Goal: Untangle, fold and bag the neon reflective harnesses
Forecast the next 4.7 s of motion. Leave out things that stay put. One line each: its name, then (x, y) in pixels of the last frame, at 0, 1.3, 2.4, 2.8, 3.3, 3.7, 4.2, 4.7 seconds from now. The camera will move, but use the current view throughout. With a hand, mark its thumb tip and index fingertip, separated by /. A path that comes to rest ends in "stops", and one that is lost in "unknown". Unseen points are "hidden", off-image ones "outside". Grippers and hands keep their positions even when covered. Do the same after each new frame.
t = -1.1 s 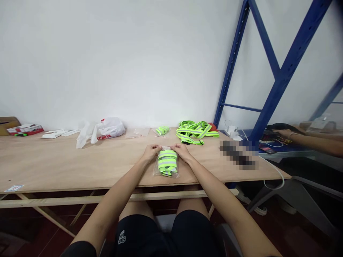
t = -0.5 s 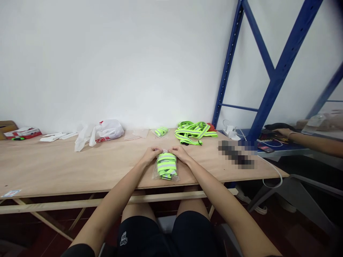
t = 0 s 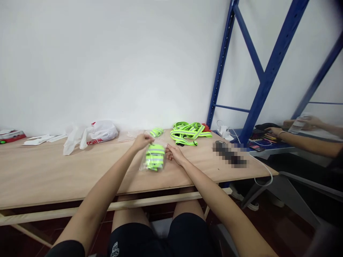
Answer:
neon harness in clear plastic bag: (155, 157) (139, 133) stops
neon reflective harness with black buckle: (184, 134) (178, 138) (155, 153) (158, 151) (163, 150) (163, 150) (161, 145) (156, 133)
left hand: (154, 138)/(153, 140) (145, 149)/(147, 149) (137, 171)/(144, 160) (132, 169)/(143, 161) (142, 167)/(149, 165) (149, 152)/(139, 158) (143, 136)/(142, 138) unknown
right hand: (166, 145)/(164, 150) (175, 152)/(173, 151) (173, 164)/(170, 154) (180, 158)/(179, 156) (184, 151)/(185, 151) (184, 152)/(185, 152) (186, 147)/(188, 148) (185, 122)/(189, 123)

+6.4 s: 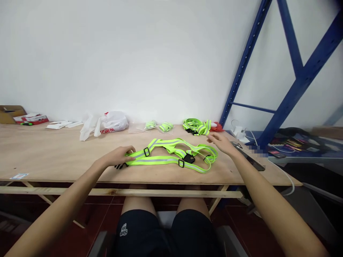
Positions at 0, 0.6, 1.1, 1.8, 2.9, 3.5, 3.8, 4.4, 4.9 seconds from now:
neon reflective harness with black buckle: (169, 149) (168, 151) (166, 151) (166, 151) (162, 148) (162, 147) (161, 146) (166, 150) (165, 150)
left hand: (136, 159)/(135, 155) (141, 160)/(142, 153) (130, 162)/(130, 153) (157, 148)/(161, 138) (185, 149)/(187, 150) (181, 146)/(185, 146) (176, 142)/(180, 142) (168, 139)/(172, 141) (168, 139)/(172, 138)
right hand: (206, 137)/(207, 139) (211, 161)/(202, 153) (216, 153)/(217, 155) (212, 162)/(214, 166) (224, 162)/(217, 153) (231, 145)/(232, 147) (223, 140)/(222, 142) (217, 149)/(217, 149) (217, 145)/(223, 144)

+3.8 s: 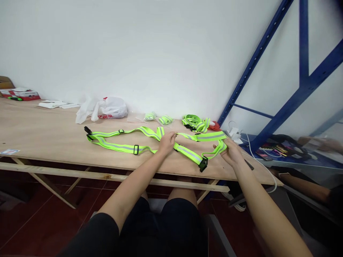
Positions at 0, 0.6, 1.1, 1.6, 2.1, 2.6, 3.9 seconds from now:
left hand: (175, 135)/(179, 135) (168, 131)/(172, 133) (168, 131)/(172, 130) (166, 130)/(170, 130) (164, 130)/(168, 128) (163, 129)/(167, 128) (166, 131)/(167, 135)
right hand: (222, 138)/(220, 139) (215, 146)/(215, 146) (216, 141)/(222, 141) (216, 137)/(216, 140) (218, 144)/(218, 144) unknown

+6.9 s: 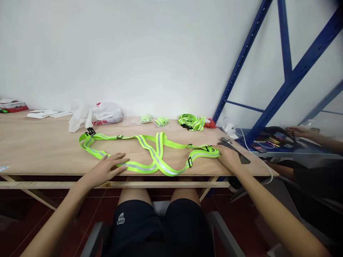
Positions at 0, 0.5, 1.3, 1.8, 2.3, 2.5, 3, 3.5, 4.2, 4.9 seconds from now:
neon reflective harness with black buckle: (157, 153) (152, 155) (152, 159) (164, 127) (177, 110) (168, 117) (160, 134) (160, 136) (153, 140) (153, 139)
left hand: (127, 167)/(130, 160) (117, 161)/(119, 152) (111, 173)/(120, 166) (99, 86)/(95, 80) (89, 45)/(82, 52) (100, 68)/(94, 77) (126, 117)/(125, 117) (136, 160)/(137, 149) (115, 163)/(113, 154) (75, 145)/(57, 145)
right hand: (219, 153)/(212, 146) (214, 157)/(204, 143) (172, 179)/(164, 175) (202, 115)/(196, 111) (233, 81)/(228, 77) (218, 90)/(216, 90) (186, 122)/(187, 124) (214, 157)/(209, 149) (212, 151)/(210, 151) (207, 153)/(213, 150)

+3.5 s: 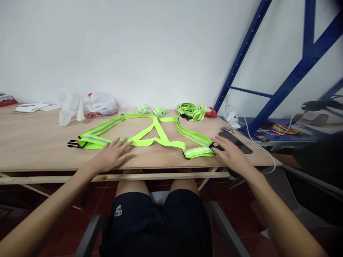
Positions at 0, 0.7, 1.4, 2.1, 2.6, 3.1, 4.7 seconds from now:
neon reflective harness with black buckle: (157, 130) (150, 134) stops
left hand: (131, 155)/(133, 144) (110, 159)/(108, 150) (64, 143)/(45, 142) (78, 143)/(71, 149) (77, 147)/(73, 149) (73, 145)/(67, 146) (80, 149)/(69, 140)
right hand: (215, 150)/(210, 142) (213, 144)/(211, 144) (208, 146)/(214, 143) stops

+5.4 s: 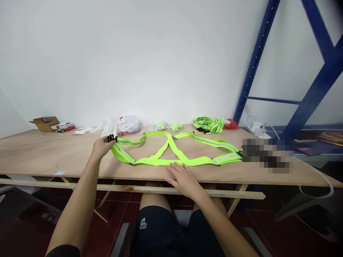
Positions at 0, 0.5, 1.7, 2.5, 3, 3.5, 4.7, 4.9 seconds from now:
neon reflective harness with black buckle: (170, 145) (170, 145) (173, 150) (168, 154) (169, 153) (167, 154) (175, 155) (176, 151)
left hand: (114, 141)/(112, 141) (110, 148)/(107, 147) (165, 167)/(167, 163) (161, 171)/(163, 164) (164, 171)/(166, 166) (165, 171)/(167, 165) (171, 172)/(174, 165) (175, 166)/(176, 159)
right hand: (166, 178)/(166, 166) (165, 181)/(164, 169) (213, 149)/(210, 149) (230, 156)/(241, 159) (227, 142)/(224, 138) (182, 169)/(180, 167) (193, 171)/(190, 162) (195, 167)/(192, 161)

